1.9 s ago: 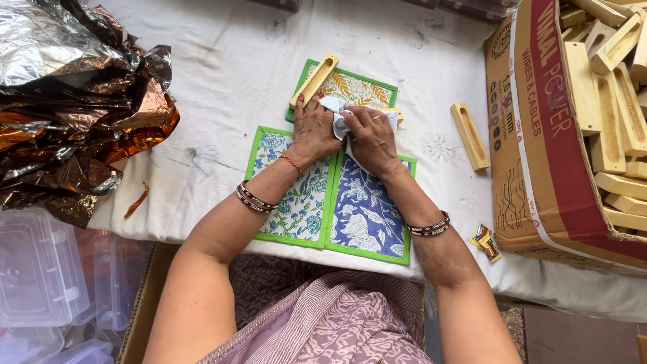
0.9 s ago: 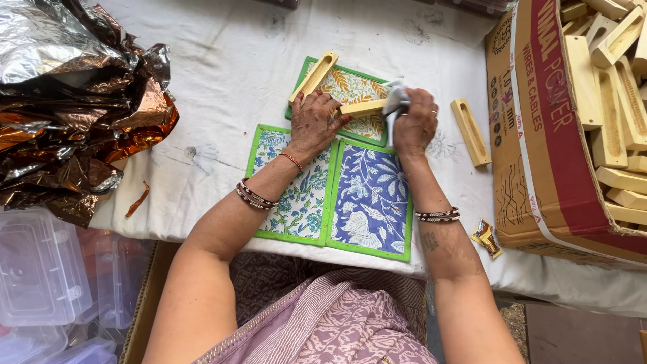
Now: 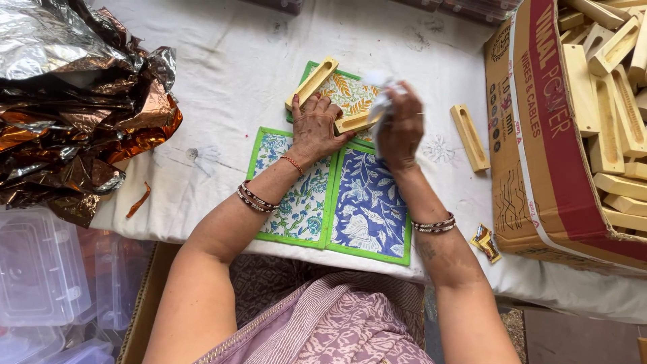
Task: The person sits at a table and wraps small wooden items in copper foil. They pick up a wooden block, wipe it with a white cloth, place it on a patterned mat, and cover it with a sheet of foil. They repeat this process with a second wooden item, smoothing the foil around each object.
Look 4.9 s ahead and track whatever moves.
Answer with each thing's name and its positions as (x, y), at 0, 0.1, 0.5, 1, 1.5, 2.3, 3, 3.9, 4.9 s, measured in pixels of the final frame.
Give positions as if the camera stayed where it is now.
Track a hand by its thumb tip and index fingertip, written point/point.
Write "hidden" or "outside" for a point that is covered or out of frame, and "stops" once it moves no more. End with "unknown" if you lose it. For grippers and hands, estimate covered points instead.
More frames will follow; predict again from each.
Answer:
white cloth: (381, 101) (347, 116) (446, 106) (443, 116) stops
grooved wooden block: (362, 120) (368, 115) (367, 113) (386, 98) (373, 95) (399, 94) (355, 113) stops
grooved wooden block: (312, 83) (312, 83) (312, 83) (317, 79) (352, 114) (346, 86) (353, 105) stops
left hand: (354, 128)/(339, 111) (352, 130)/(339, 112) (350, 128)/(341, 110) (323, 99)/(309, 74) (349, 127)/(337, 72) (329, 99)/(328, 77) (341, 119)/(343, 95) (341, 123)/(343, 102) (343, 117)/(347, 91)
right hand: (392, 102)/(395, 90) (364, 117)/(362, 107) (419, 102)/(431, 78) (390, 112)/(399, 98) (378, 107)/(388, 89) (402, 105)/(420, 93) (369, 119)/(374, 104) (367, 121)/(379, 98) (366, 124)/(371, 97)

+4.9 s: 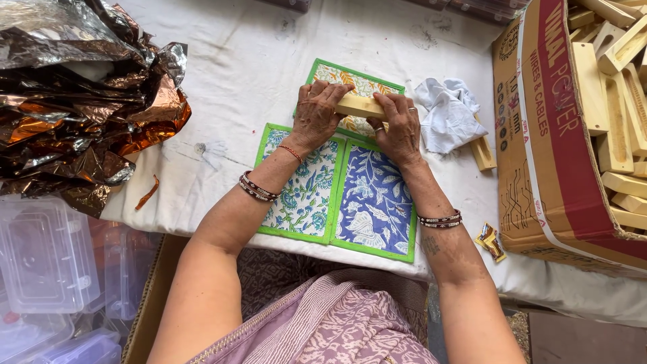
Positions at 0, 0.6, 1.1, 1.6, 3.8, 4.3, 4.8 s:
left hand: (347, 115)/(352, 89) (347, 119)/(344, 94) (344, 116)/(342, 94) (333, 91)/(323, 50) unknown

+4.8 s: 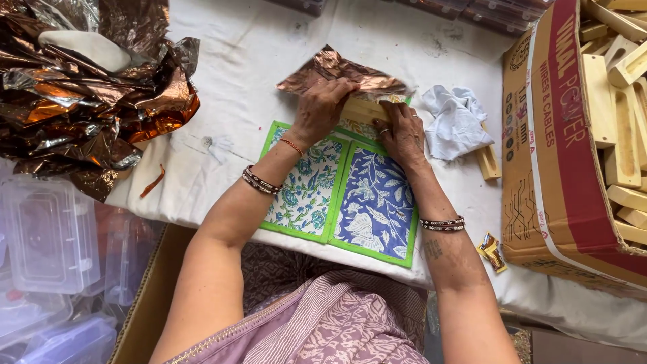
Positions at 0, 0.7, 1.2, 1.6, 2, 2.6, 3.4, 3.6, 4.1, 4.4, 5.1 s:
grooved wooden block: (365, 112) (379, 110) (389, 109) (421, 77) (387, 86) (365, 119) (365, 114) (363, 111) hidden hidden hidden
grooved wooden block: (366, 104) (381, 103) (391, 102) (430, 75) (392, 79) (367, 107) (365, 107) (363, 105) hidden hidden hidden
copper foil sheet: (342, 76) (348, 75) (339, 80) (353, 84) (365, 84) (364, 75) (365, 75) (366, 76) (368, 85) stops
left hand: (351, 96)/(354, 87) (316, 47)/(320, 46) (367, 107)/(352, 75) (378, 130)/(371, 101) (350, 79)/(336, 55) (354, 140)/(356, 112) (349, 116)/(345, 109) (344, 114)/(347, 104) (344, 99)/(346, 100) (345, 98)/(342, 102) (349, 100)/(353, 93)
right hand: (377, 124)/(386, 106) (376, 130)/(389, 106) (390, 115)/(397, 98) (430, 97)/(444, 93) (401, 103)/(415, 86) (382, 122)/(381, 97) (380, 124)/(376, 105) (382, 120)/(379, 105) (396, 107)/(398, 107) (418, 104)/(419, 104) (385, 118)/(380, 103)

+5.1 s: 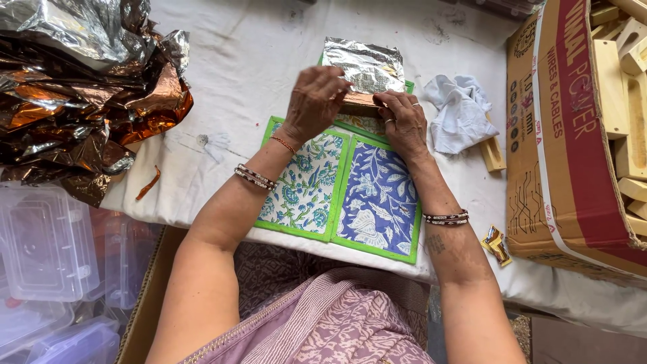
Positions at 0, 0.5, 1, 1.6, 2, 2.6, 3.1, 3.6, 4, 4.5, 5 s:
copper foil sheet: (363, 75) (363, 79) (364, 85) (365, 88) (364, 88) (363, 91) (365, 91) (362, 94) stops
left hand: (344, 92)/(348, 85) (339, 107)/(346, 93) (339, 95)/(338, 95) (336, 119)/(341, 96) (338, 108)/(340, 94) (341, 98)/(343, 87) (338, 115)/(343, 94) (337, 97)/(337, 92) (342, 99)/(341, 92) (339, 105)/(341, 93) (340, 97)/(339, 92)
right hand: (382, 110)/(376, 95) (386, 104)/(378, 95) (390, 101)/(390, 107) (407, 101)/(408, 100) (389, 108)/(388, 104) (395, 100)/(395, 109) (393, 106)/(400, 96) (388, 105)/(388, 103) (393, 104)/(391, 101) (384, 110)/(387, 102) (389, 102)/(390, 103)

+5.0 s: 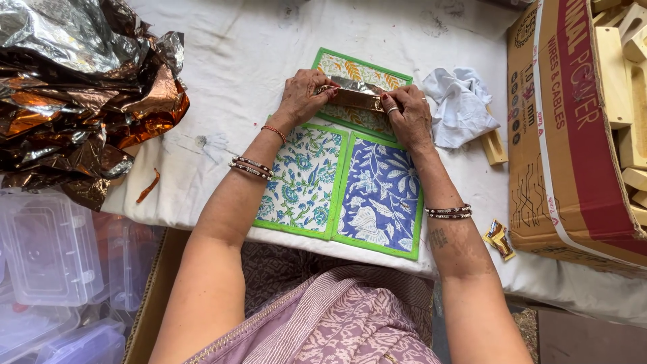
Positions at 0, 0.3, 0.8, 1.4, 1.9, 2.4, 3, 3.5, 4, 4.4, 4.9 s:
left hand: (335, 93)/(334, 89) (339, 91)/(341, 82) (337, 108)/(342, 86) (336, 92)/(337, 88) (334, 108)/(341, 85) (335, 95)/(330, 88) (338, 103)/(340, 86) (336, 93)/(340, 81) (336, 104)/(341, 86) (333, 93)/(337, 82) (332, 100)/(333, 91)
right hand: (385, 97)/(386, 98) (388, 95)/(389, 100) (385, 103)/(391, 90) (391, 94)/(392, 98) (398, 93)/(401, 88) (388, 96)/(389, 99) (386, 106)/(390, 92) (386, 102)/(385, 96) (380, 114)/(380, 92) (390, 106)/(383, 88) (386, 111)/(383, 92)

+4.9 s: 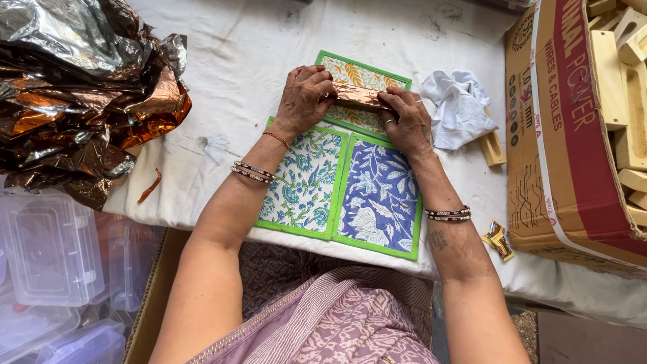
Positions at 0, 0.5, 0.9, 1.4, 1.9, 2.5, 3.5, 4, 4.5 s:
copper foil sheet: (357, 96) (370, 78) (469, 30) (493, 46) (494, 54) (498, 60) stops
left hand: (331, 102)/(332, 93) (334, 101)/(339, 87) (337, 111)/(341, 99) (338, 110)/(341, 100) (340, 109)/(342, 101) (340, 109)/(342, 101) (341, 110)/(342, 103) (342, 111)/(343, 103) (340, 108)/(342, 98)
right hand: (385, 113)/(381, 94) (400, 103)/(399, 85) (474, 62)/(483, 54) (489, 69)/(497, 64) (492, 87)/(495, 82) (551, 107)/(555, 109) (639, 46)/outside (633, 53)/outside (610, 38)/(623, 45)

